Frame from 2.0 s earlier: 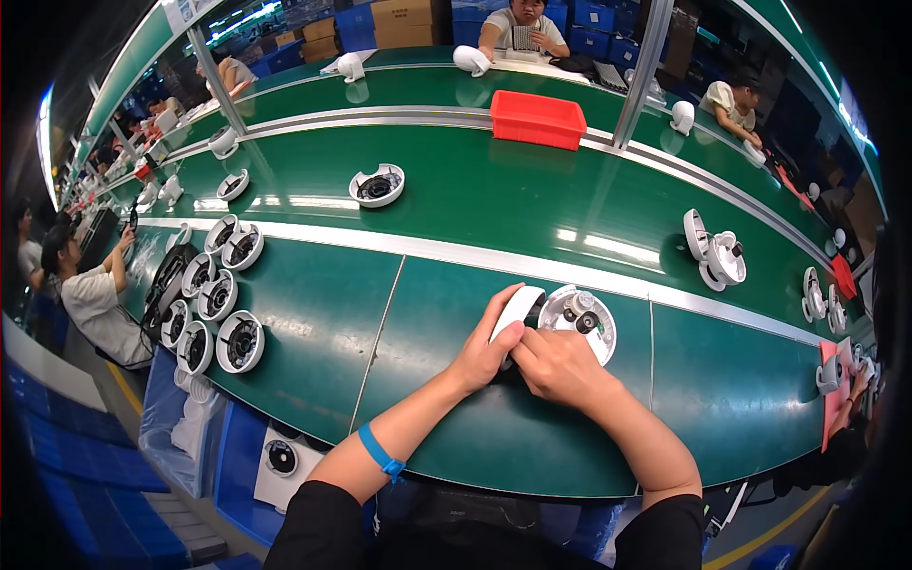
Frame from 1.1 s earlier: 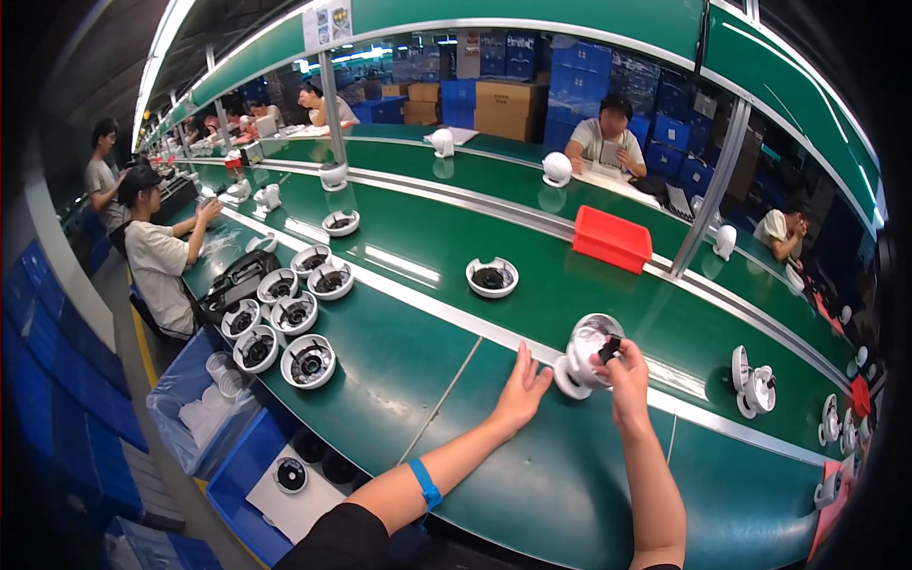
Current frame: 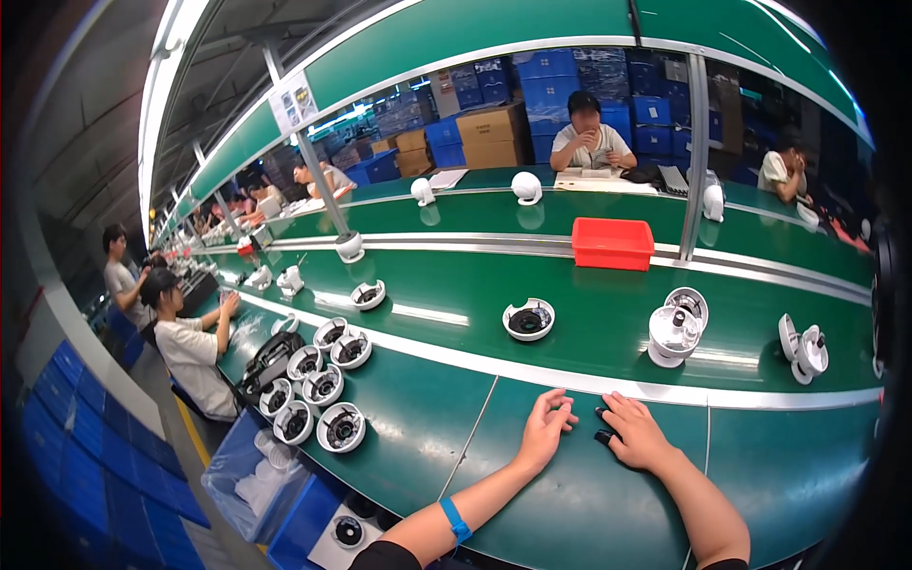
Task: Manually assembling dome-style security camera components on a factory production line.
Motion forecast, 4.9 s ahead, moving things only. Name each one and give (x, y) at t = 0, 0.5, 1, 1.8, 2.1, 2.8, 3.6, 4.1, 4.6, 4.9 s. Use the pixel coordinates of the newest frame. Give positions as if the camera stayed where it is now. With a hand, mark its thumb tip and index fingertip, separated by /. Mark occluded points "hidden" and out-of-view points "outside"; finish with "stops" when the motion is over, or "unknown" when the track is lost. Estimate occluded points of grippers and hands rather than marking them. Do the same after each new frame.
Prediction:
white dome cover with black insert: (529, 319) (529, 319) (64, 351) (323, 348) stops
left hand: (572, 406)/(569, 391) (571, 333)/(517, 303) unknown

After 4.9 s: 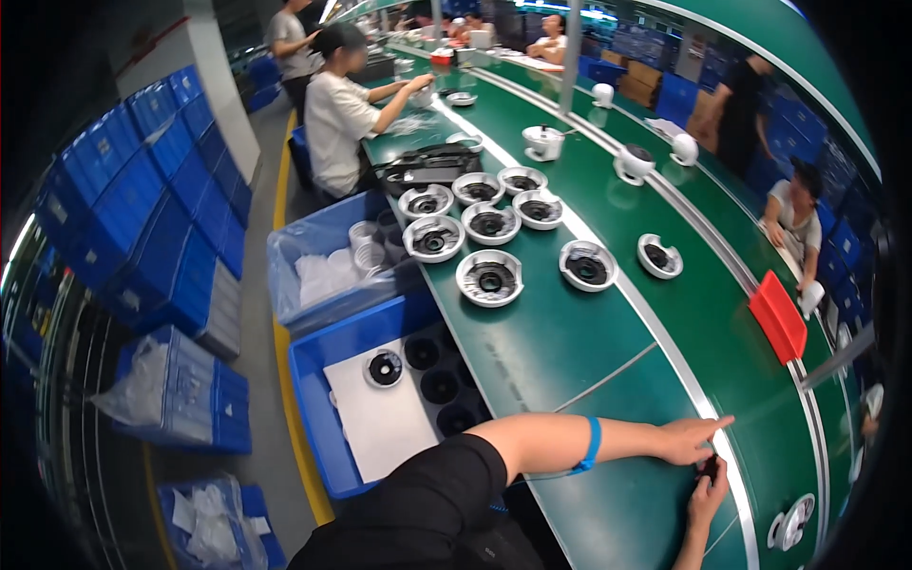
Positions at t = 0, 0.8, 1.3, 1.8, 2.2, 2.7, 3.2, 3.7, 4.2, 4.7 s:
white dome cover with black insert: (658, 256) (658, 256) (658, 256) (658, 256) (658, 256) (810, 516) (794, 534) (792, 541) (790, 545) (788, 548)
left hand: (703, 454)/(730, 413) (782, 538)/(797, 522) (791, 539)/(794, 535) (797, 527)/(801, 520) (811, 508)/(812, 495) (806, 519)/(806, 516) (797, 530)/(806, 516) (796, 539)/(804, 525) (795, 542)/(801, 530) (797, 539)/(797, 537)
right hand: (707, 476)/(714, 455) (785, 540)/(785, 535) (791, 541)/(793, 537) (791, 540)/(792, 537) (795, 548)/(796, 545) unknown

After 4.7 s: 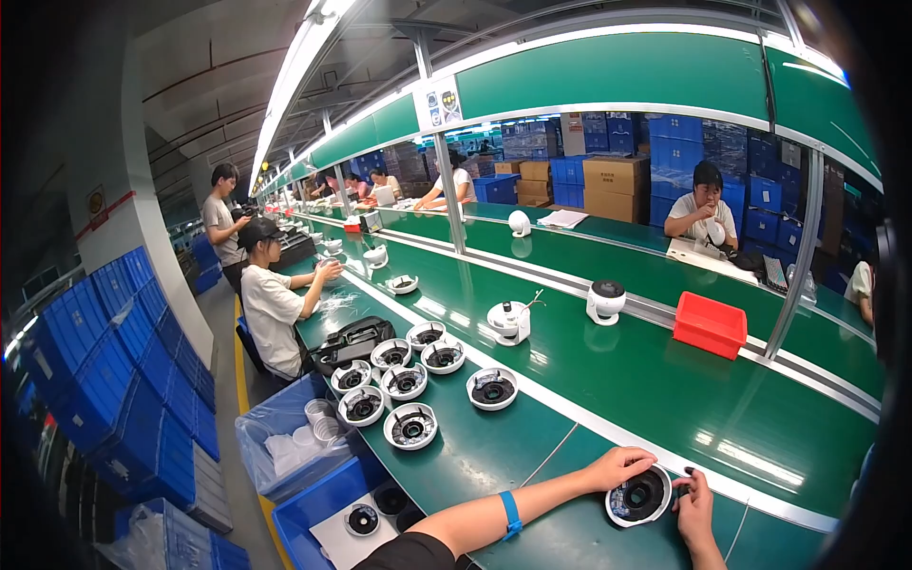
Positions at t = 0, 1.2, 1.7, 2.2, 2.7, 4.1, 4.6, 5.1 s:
white dome cover with black insert: (638, 494) (693, 509) (704, 499) (713, 495) (715, 491) (705, 476) (671, 485) (591, 454)
left hand: (649, 463)/(655, 459) (689, 495)/(698, 486) (694, 508)/(705, 474) (701, 502)/(709, 476) (703, 498)/(710, 478) (692, 484)/(699, 466) (650, 476)/(658, 472) (585, 431)/(598, 434)
right hand: (684, 490)/(686, 473) (726, 473)/(710, 479) (739, 476)/(726, 478) (743, 471)/(729, 479) (741, 470)/(726, 479) (736, 456)/(722, 463) (721, 463)/(706, 461) (635, 418)/(630, 417)

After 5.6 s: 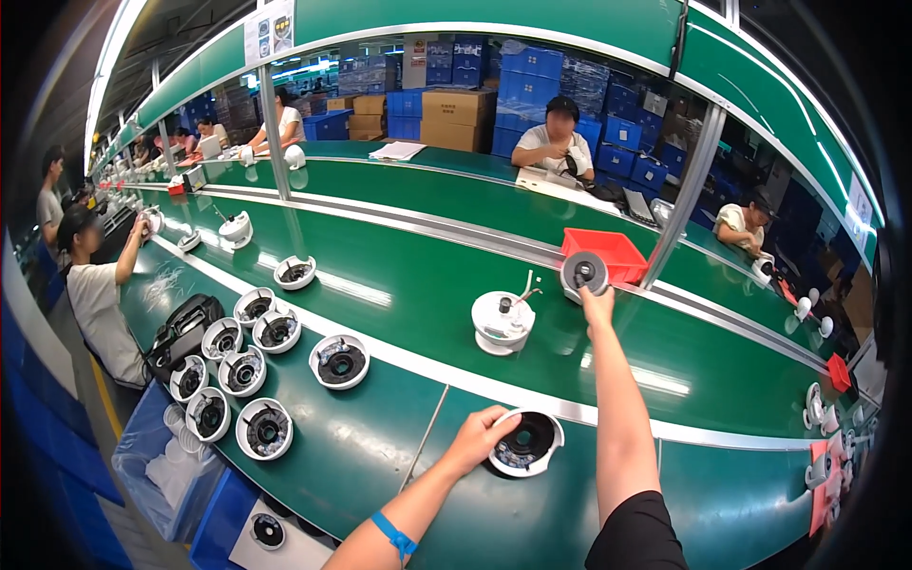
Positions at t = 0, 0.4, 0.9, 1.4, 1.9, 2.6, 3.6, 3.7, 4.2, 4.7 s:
white dome cover with black insert: (524, 442) (490, 393) (498, 397) (513, 389) (486, 358) (472, 377) (508, 477) (503, 474) (517, 462) (510, 470)
assembled white camera with black face: (584, 276) (558, 267) (658, 375) stops
red plastic bin: (607, 254) (607, 254) (607, 254) (607, 254) (555, 248) (570, 256) stops
white camera base with wires: (503, 322) (503, 322) (503, 322) (503, 322) (503, 322) (503, 322) (586, 494) (576, 492) (573, 459) (556, 470)
left hand: (512, 418)/(516, 426) (482, 374)/(485, 382) (493, 382)/(493, 388) (506, 376)/(506, 377) (481, 349)/(481, 350) (469, 366)/(468, 368) (479, 472)/(506, 463) (472, 460)/(507, 453) (498, 451)/(524, 445) (501, 462)/(521, 452)
right hand: (574, 286)/(596, 284) (555, 272)/(576, 268) (592, 285)/(606, 284) (561, 279)/(564, 266) (534, 259)/(539, 243) (531, 269)/(530, 264) (607, 501)/(597, 488) (594, 506)/(580, 487) (561, 475)/(550, 462) (528, 486)/(523, 478)

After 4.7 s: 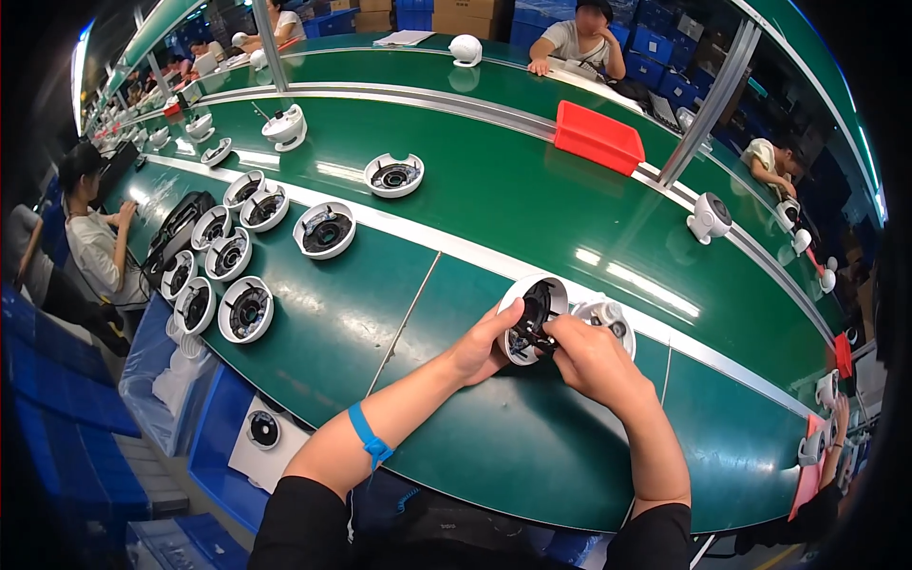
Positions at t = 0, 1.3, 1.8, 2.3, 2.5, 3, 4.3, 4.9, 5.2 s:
white dome cover with black insert: (532, 319) (530, 317) (513, 301) (521, 305) (523, 307) (531, 311) (542, 314) (547, 316) (548, 317)
white camera base with wires: (601, 331) (588, 336) (591, 332) (597, 327) (600, 331) (602, 333) (623, 340) stops
left hand: (518, 296)/(549, 293) (523, 347)/(530, 267) (499, 283)/(530, 278) (524, 294)/(542, 273) (533, 299)/(546, 274) (553, 312)/(558, 269) (599, 306)/(585, 267) (612, 324)/(599, 274) (618, 331)/(599, 275)
right hand: (560, 349)/(553, 332) (531, 345)/(529, 334) (542, 343)/(532, 316) (557, 341)/(544, 326) (556, 337)/(547, 324) (555, 346)/(556, 328) (607, 343)/(608, 329) (600, 355)/(608, 353) (603, 357)/(608, 355)

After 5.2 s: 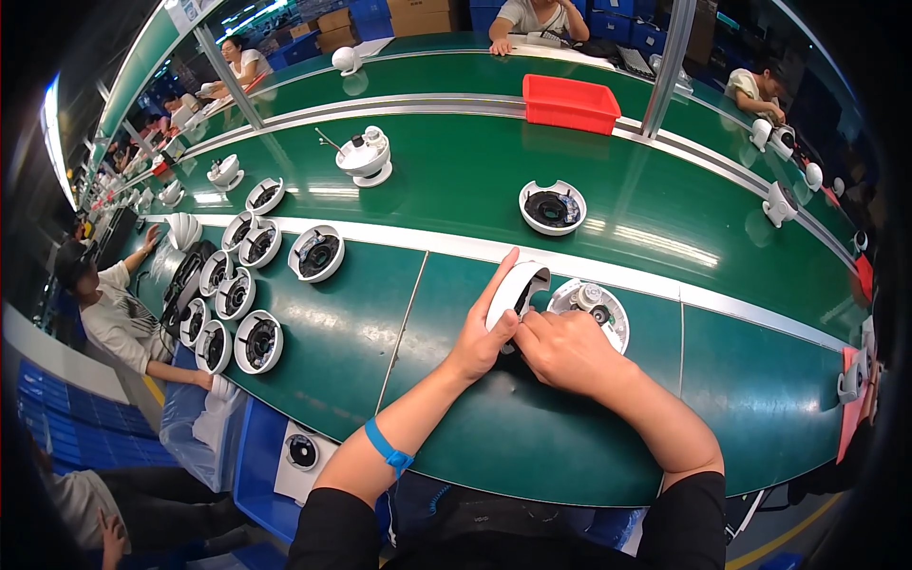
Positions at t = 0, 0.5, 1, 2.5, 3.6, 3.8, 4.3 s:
white dome cover with black insert: (519, 301) (522, 304) (518, 308) (524, 144) stops
white camera base with wires: (590, 316) (593, 323) (586, 328) (502, 189) stops
white dome cover with black insert: (551, 208) (551, 208) (551, 208) (602, 236) (270, 380) (260, 395) (227, 332)
white camera base with wires: (365, 157) (365, 157) (365, 157) (365, 157) (365, 157) (349, 163) (469, 289)
left hand: (515, 317)/(511, 251) (512, 315)/(522, 262) (503, 337)/(514, 267) (402, 356)/(395, 321) (291, 344)/(293, 308) (279, 354)/(288, 326) (237, 299)/(252, 285)
right hand: (531, 345)/(535, 341) (533, 353)/(534, 344) (522, 366)/(522, 356) (556, 231)/(570, 185) (279, 142)/(289, 124) (270, 160)/(278, 138) (383, 312)/(366, 287)

